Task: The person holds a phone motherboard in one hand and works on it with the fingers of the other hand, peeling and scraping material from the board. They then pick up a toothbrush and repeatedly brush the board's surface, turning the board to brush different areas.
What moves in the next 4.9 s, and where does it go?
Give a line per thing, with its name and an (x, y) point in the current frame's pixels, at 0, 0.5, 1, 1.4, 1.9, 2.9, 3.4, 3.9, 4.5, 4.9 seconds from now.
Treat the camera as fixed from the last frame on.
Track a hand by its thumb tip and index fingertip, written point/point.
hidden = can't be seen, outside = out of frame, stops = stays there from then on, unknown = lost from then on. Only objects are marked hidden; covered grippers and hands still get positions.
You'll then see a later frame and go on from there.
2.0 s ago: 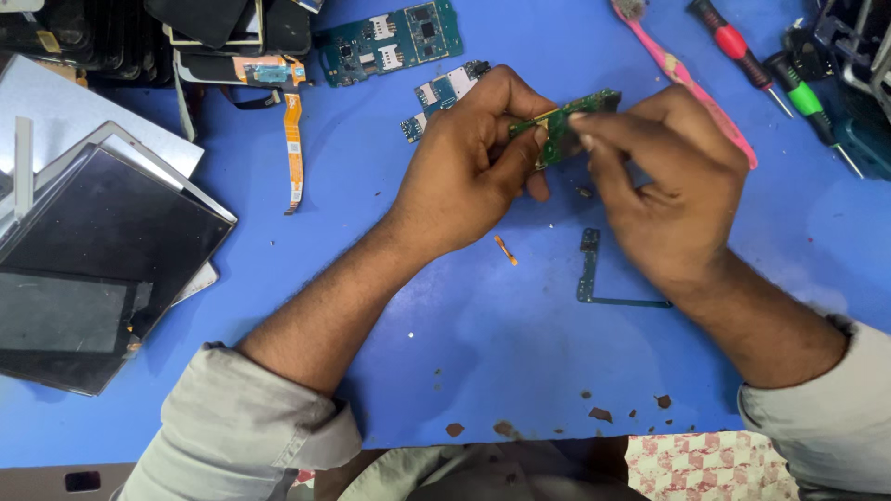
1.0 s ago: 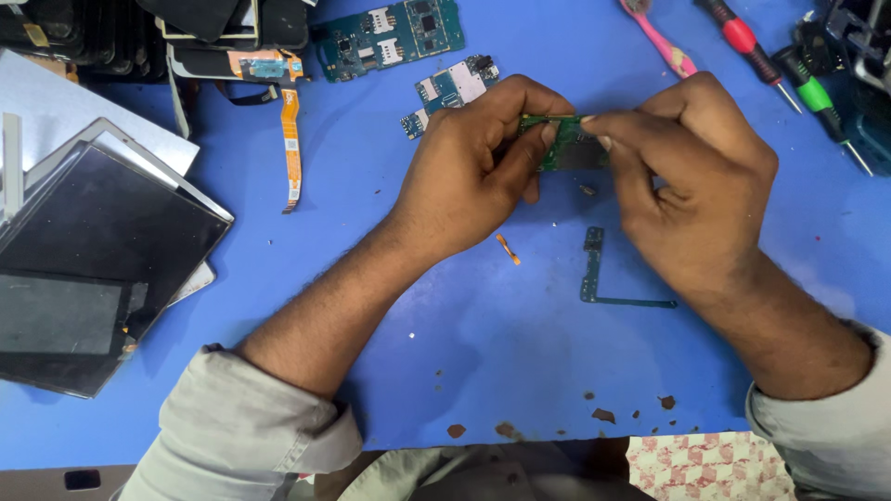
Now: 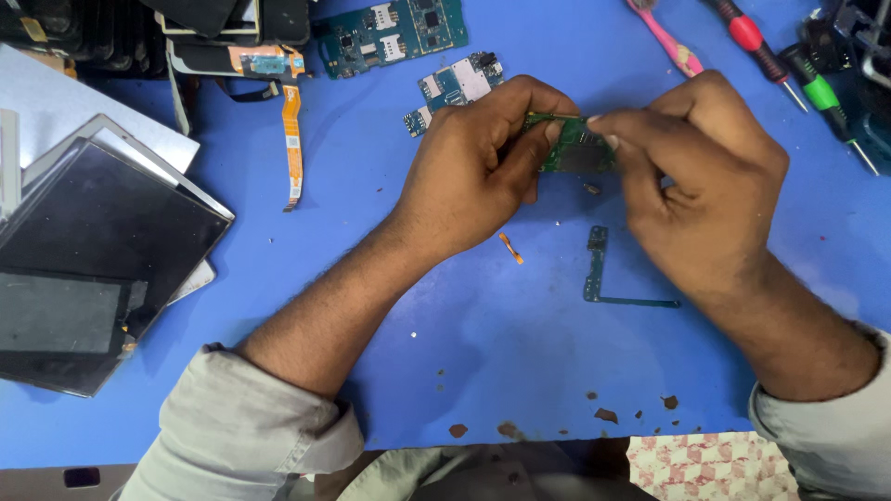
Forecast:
small metal scraper blade: (583, 128) (581, 131) (577, 137) (585, 133) (584, 136) (587, 140) (580, 146) (577, 152) (583, 142) (579, 144)

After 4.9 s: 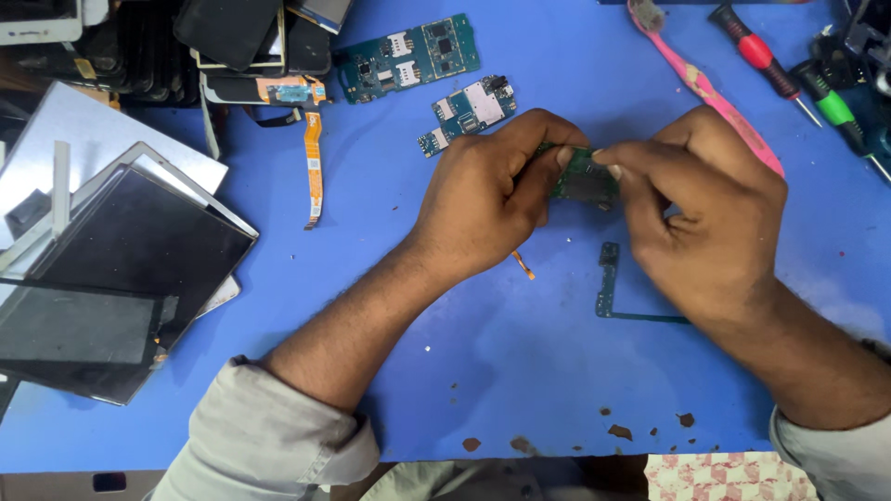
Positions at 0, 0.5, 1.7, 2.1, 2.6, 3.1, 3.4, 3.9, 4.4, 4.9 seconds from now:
green phone motherboard: (575, 174) (573, 174) (571, 173) (566, 175) (599, 224) (613, 242) (613, 244) (598, 209) (599, 180) (600, 177)
small metal scraper blade: (590, 161) hidden hidden hidden (676, 88) (668, 96) (668, 91) (672, 81) (675, 71) (673, 66)
left hand: (561, 154)/(576, 150) (556, 153)/(573, 152) (557, 152)/(575, 148) (555, 156)/(572, 153) (566, 212)/(581, 203) (583, 251)/(605, 212) (593, 240)/(617, 224) (570, 168)/(600, 188) (568, 151)/(596, 162) (570, 144)/(593, 171)
right hand: (619, 163)/(604, 150) (616, 171)/(601, 155) (607, 177)/(596, 162) (602, 178)/(589, 164) (708, 89)/(706, 84) (698, 90)/(692, 93) (696, 88)/(690, 90) (698, 77)/(695, 75) (698, 61)/(689, 72) (695, 55)/(686, 62)

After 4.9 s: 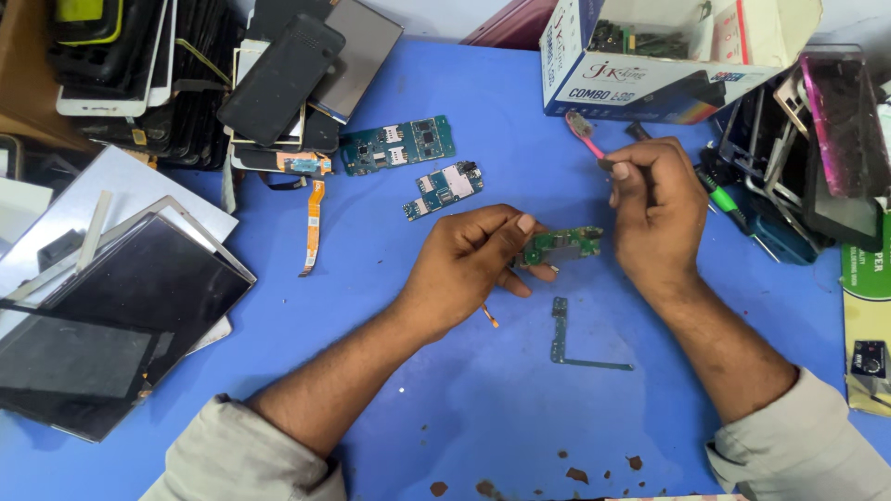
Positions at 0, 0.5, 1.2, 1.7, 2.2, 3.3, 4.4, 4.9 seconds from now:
green phone motherboard: (551, 246) (552, 257) (549, 238) (523, 189) (536, 199) (538, 207) stops
small metal scraper blade: (604, 164) (598, 168) (603, 164) (573, 197) (543, 231) (548, 232) (539, 235) (534, 236)
left hand: (526, 218)/(546, 242) (541, 266)/(552, 240) (518, 232)/(535, 228) (496, 201)/(519, 183) (510, 222)/(525, 207) (516, 223)/(541, 205) stops
right hand: (619, 157)/(613, 162) (612, 161)/(609, 164) (619, 169)/(614, 160) (597, 211)/(590, 198) (559, 231)/(556, 219) (566, 229)/(559, 219) (560, 244)/(550, 226) (550, 242)/(546, 229)

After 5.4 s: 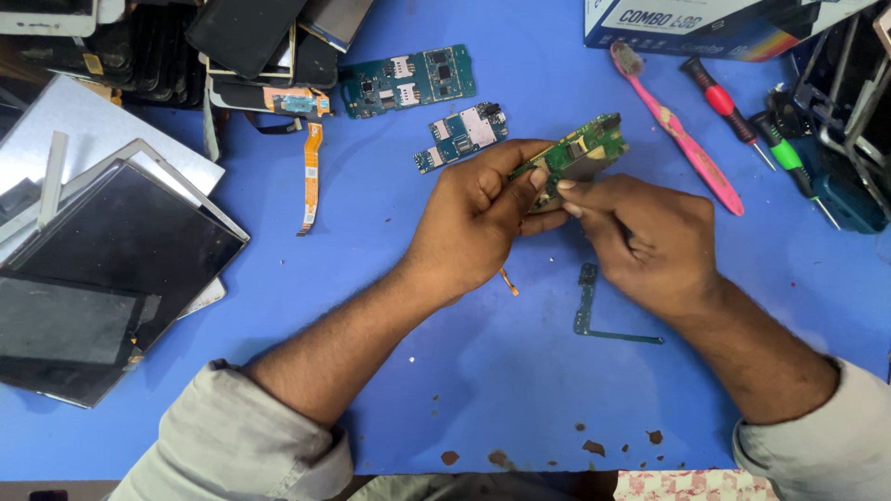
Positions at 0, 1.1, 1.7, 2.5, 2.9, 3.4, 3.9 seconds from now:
green phone motherboard: (567, 163) (576, 173) (573, 174) (574, 176) (569, 187) (557, 193) (560, 194)
small metal scraper blade: (557, 195) (581, 176) (575, 181) (571, 188) (575, 189) (556, 209) (567, 201)
left hand: (539, 173)/(568, 155) (546, 191)/(577, 164) (550, 188)/(578, 168) (550, 191)/(578, 170) (544, 203)/(573, 180) (534, 209)/(558, 188) (536, 210)/(563, 188)
right hand: (579, 201)/(572, 187) (599, 183)/(603, 172) (594, 185)/(599, 176) (592, 193)/(596, 180) (590, 197)/(594, 177) (572, 217)/(574, 202) (585, 208)/(584, 193)

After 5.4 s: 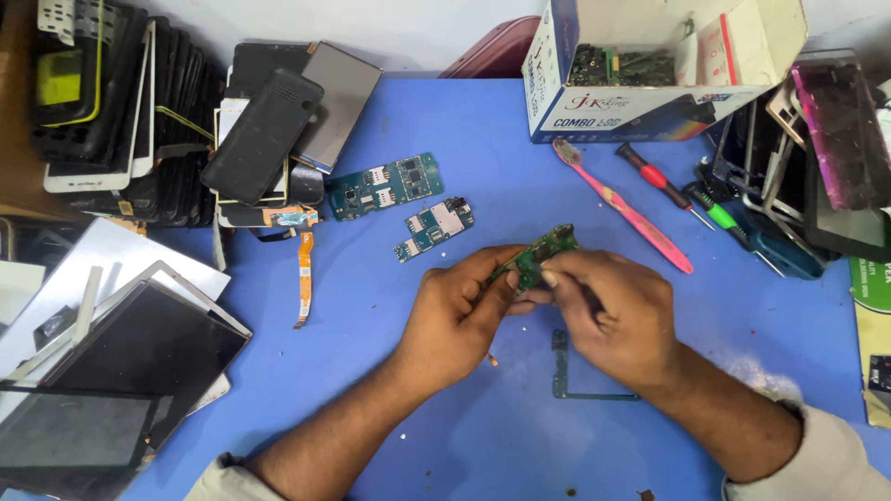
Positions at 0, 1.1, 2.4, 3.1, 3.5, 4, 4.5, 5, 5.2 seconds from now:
green phone motherboard: (533, 260) (540, 245) (503, 257) (518, 252) stops
small metal scraper blade: (539, 270) (546, 253) hidden (542, 244) (544, 245) (548, 255) (544, 251) stops
left hand: (513, 275)/(537, 253) (522, 287)/(531, 244) (500, 270)/(500, 223) (506, 258)/(532, 229) (505, 261)/(525, 239) (515, 265)/(535, 228) (517, 268)/(543, 224) (511, 267)/(534, 223) (512, 265)/(534, 225)
right hand: (553, 271)/(553, 260) (560, 260)/(562, 244) (544, 264)/(548, 242) (550, 265)/(554, 238) (550, 265)/(555, 237) (554, 265)/(564, 254) (553, 268)/(557, 259) stops

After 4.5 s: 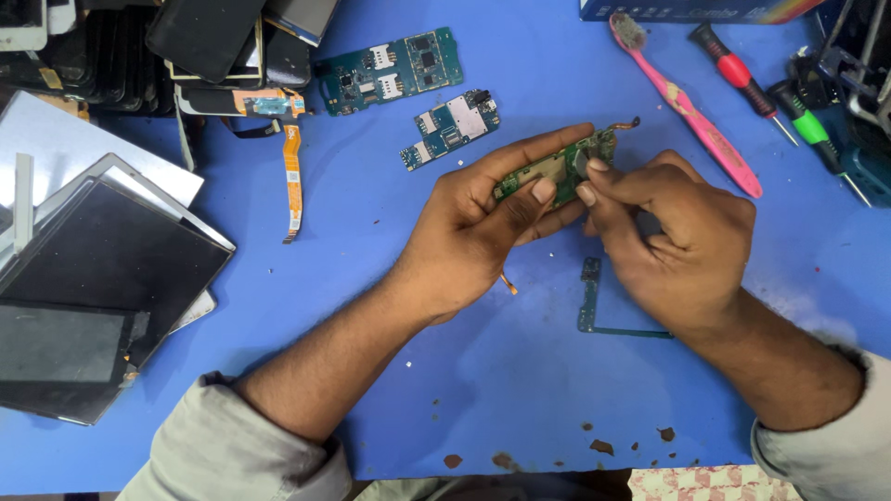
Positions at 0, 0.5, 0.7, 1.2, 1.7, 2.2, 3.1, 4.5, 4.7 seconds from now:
small metal scraper blade: (581, 166) (579, 164) (576, 166) (583, 168) (581, 169) (579, 173) (577, 175) (573, 183) (591, 169)
left hand: (548, 184)/(584, 131) (541, 182)/(573, 130) (542, 180)/(572, 132) (549, 181)/(584, 134) (547, 184)/(579, 136) (547, 187)/(575, 135) (549, 192)/(577, 139) (549, 191)/(583, 145) (549, 191)/(581, 149)

